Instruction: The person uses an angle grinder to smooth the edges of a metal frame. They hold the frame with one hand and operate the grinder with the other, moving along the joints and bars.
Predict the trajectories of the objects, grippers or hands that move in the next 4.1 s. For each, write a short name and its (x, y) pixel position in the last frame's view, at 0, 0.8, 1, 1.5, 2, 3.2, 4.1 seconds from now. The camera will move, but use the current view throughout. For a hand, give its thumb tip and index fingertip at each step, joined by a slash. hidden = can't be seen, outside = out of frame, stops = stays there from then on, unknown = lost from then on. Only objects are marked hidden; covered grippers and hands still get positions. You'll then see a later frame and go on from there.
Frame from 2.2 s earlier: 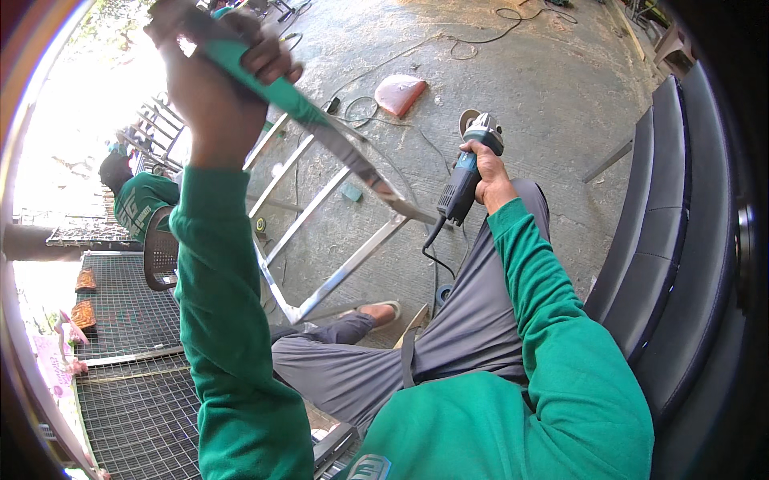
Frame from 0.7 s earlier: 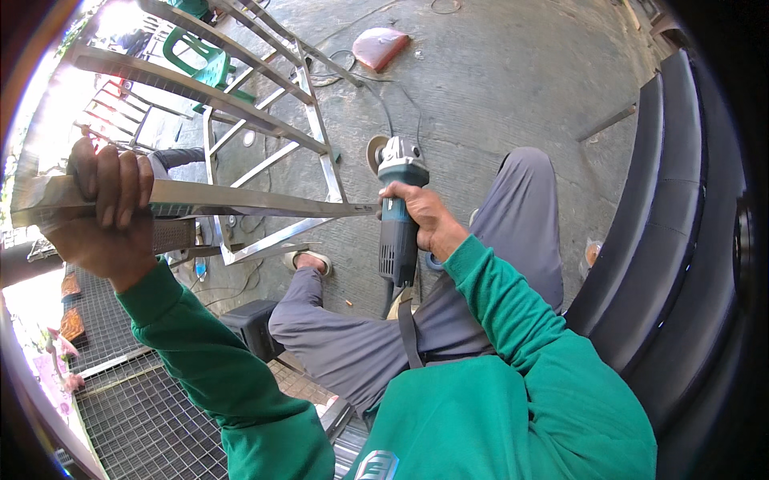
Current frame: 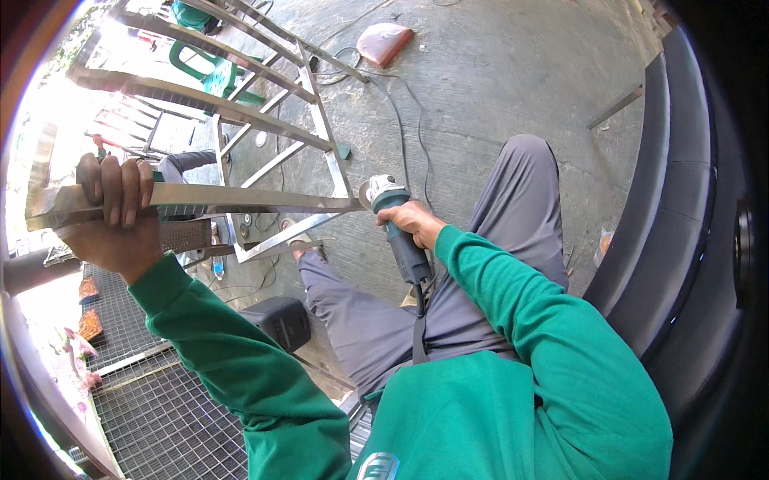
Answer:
corded angle grinder: (399, 228) (391, 232) (390, 230) (387, 231) (381, 232) (373, 228) (377, 236)
left hand: (63, 183)/(90, 198) (52, 194)/(88, 202) (51, 193)/(87, 202) (51, 198)/(87, 202) (52, 201)/(87, 201) (51, 209)/(88, 204) (55, 202)/(87, 202)
right hand: (378, 222)/(389, 221) (368, 228)/(378, 229) (367, 226)/(376, 226) (364, 228)/(373, 228) (358, 231)/(368, 235) (349, 226)/(356, 229) (353, 230)/(361, 232)

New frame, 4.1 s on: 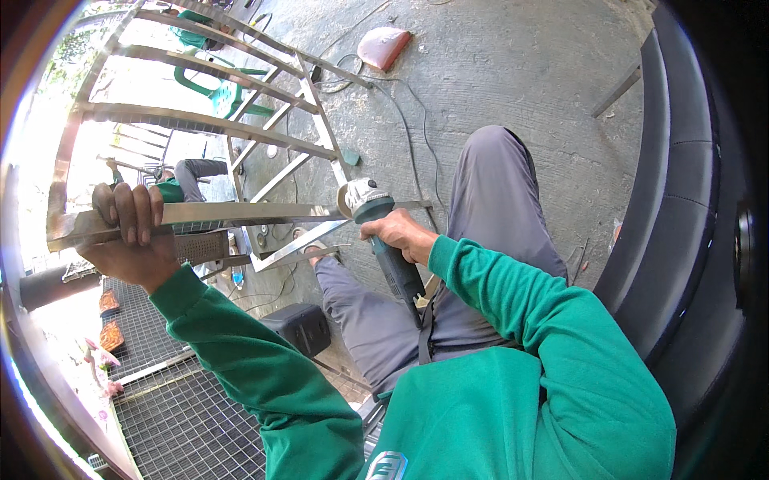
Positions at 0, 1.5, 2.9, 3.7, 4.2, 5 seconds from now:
right hand: (361, 234)/(369, 236) (367, 228)/(380, 230) (369, 231)/(378, 233) (371, 224)/(381, 227) stops

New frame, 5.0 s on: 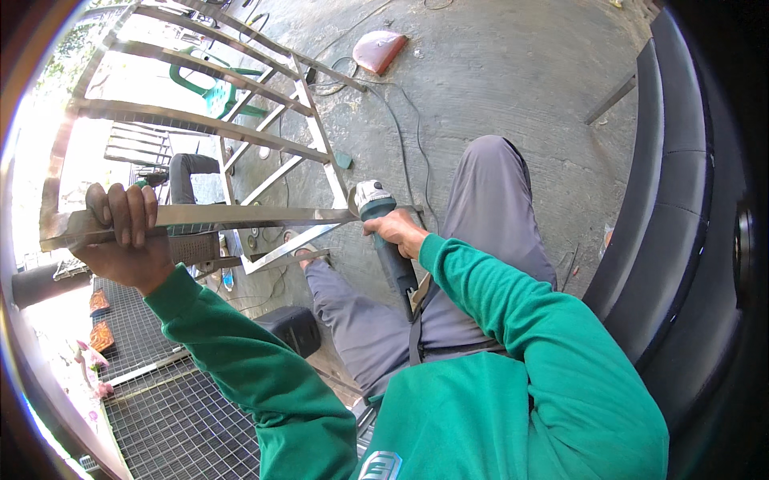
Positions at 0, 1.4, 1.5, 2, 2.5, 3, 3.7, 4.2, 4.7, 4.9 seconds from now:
steel chair frame: (260, 138) (259, 136) (262, 137) (262, 135) (260, 134) (263, 132) (263, 161) (267, 166) stops
corded angle grinder: (386, 235) (385, 238) (386, 238) (386, 235) (386, 232) (388, 202) (391, 195) (390, 188) (387, 201) (387, 202)
left hand: (76, 224)/(102, 223) (68, 225)/(103, 218) (67, 221)/(102, 215) (65, 223)/(102, 215) (70, 217)/(103, 218) (64, 241)/(100, 247) (91, 379)/(140, 369) (112, 393)/(167, 387) (117, 398)/(174, 384) (118, 398)/(177, 384)
right hand: (365, 231)/(375, 231) (365, 233)/(373, 233) (366, 232)/(375, 233) (364, 227)/(375, 230) (364, 228)/(375, 229) (370, 190)/(379, 195) (369, 187)/(380, 191) (370, 183)/(379, 188) (366, 202)/(381, 203) (368, 204)/(381, 206)

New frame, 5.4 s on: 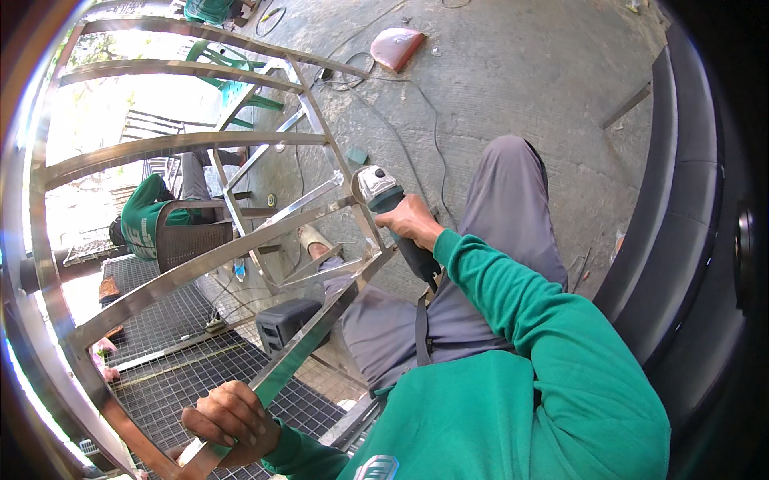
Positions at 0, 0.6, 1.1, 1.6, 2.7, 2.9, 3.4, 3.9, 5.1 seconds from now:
steel chair frame: (279, 228) (278, 228) (278, 227) (277, 228) (272, 233) (252, 229) (238, 222) (184, 263) (197, 292)
corded angle grinder: (398, 221) (399, 221) (401, 218) (403, 214) (404, 211) (408, 216) (407, 229) (421, 216) (413, 192)
left hand: (173, 453)/(223, 439) (178, 455)/(226, 440) (180, 456)/(228, 440) (181, 457)/(231, 441) (188, 466)/(232, 447) (171, 448)/(213, 429) (137, 396)/(178, 375) (112, 278)/(144, 239) (83, 265)/(98, 235)
right hand: (380, 224)/(394, 222) (379, 223)/(394, 221) (382, 221)/(398, 220) (381, 218)/(396, 214) (384, 211)/(398, 213) (386, 218)/(401, 219) (388, 234)/(400, 228) (401, 216)/(412, 212) (400, 203)/(408, 194)

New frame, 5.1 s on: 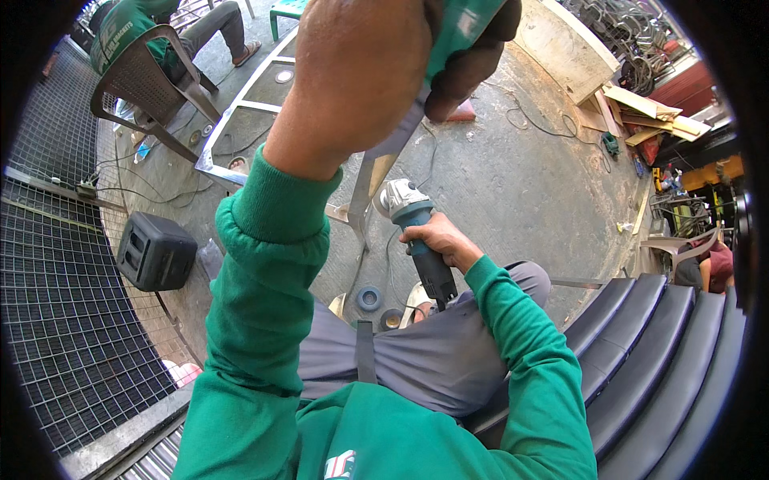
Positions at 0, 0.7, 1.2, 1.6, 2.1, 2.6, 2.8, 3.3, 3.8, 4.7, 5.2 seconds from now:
steel chair frame: (367, 162) (346, 173) (373, 161) (376, 157) (385, 149) (445, 123) (477, 116) (513, 132) (509, 157) (500, 156) (447, 162)
corded angle grinder: (419, 238) (418, 232) (415, 230) (417, 243) (411, 228) (429, 232) (446, 223) (454, 209) (463, 209) (442, 195) (422, 178)
right hand: (404, 238)/(410, 235) (398, 232)/(406, 227) (396, 230)/(404, 225) (400, 239)/(405, 234) (392, 227)/(398, 224) (414, 224)/(418, 227) (432, 214)/(435, 215) (445, 193)/(445, 197) (454, 192)/(457, 198) (437, 176)/(436, 179) (420, 154)/(416, 164)

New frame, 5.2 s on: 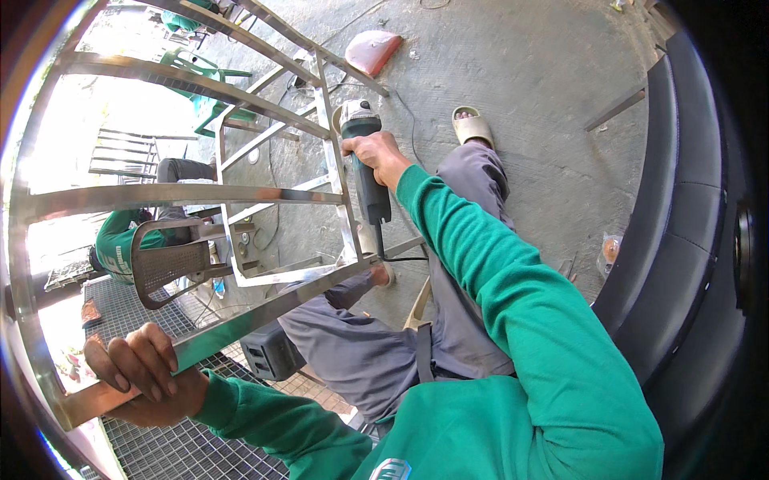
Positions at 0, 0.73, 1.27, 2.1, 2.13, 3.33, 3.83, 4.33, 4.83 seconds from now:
steel chair frame: (276, 196) (280, 193) (281, 194) (273, 195) (273, 195) (265, 197) (265, 197) (255, 211) (277, 230)
corded angle grinder: (365, 161) (364, 164) (362, 165) (363, 163) (363, 163) (363, 164) (365, 163) (382, 145) (391, 137)
left hand: (82, 394)/(115, 383) (90, 401)/(122, 394) (90, 403)/(121, 393) (93, 402)/(124, 390) (92, 402)/(124, 389) (94, 401)/(127, 391) (94, 401)/(126, 390) (107, 421)/(142, 410) outside
right hand: (340, 148)/(350, 156) (339, 157)/(353, 161) (337, 155)/(348, 159) (339, 155)/(350, 158) (339, 155)/(350, 157) (339, 155)/(351, 158) (339, 156)/(352, 160) (357, 139)/(371, 141) (365, 129)/(376, 130)

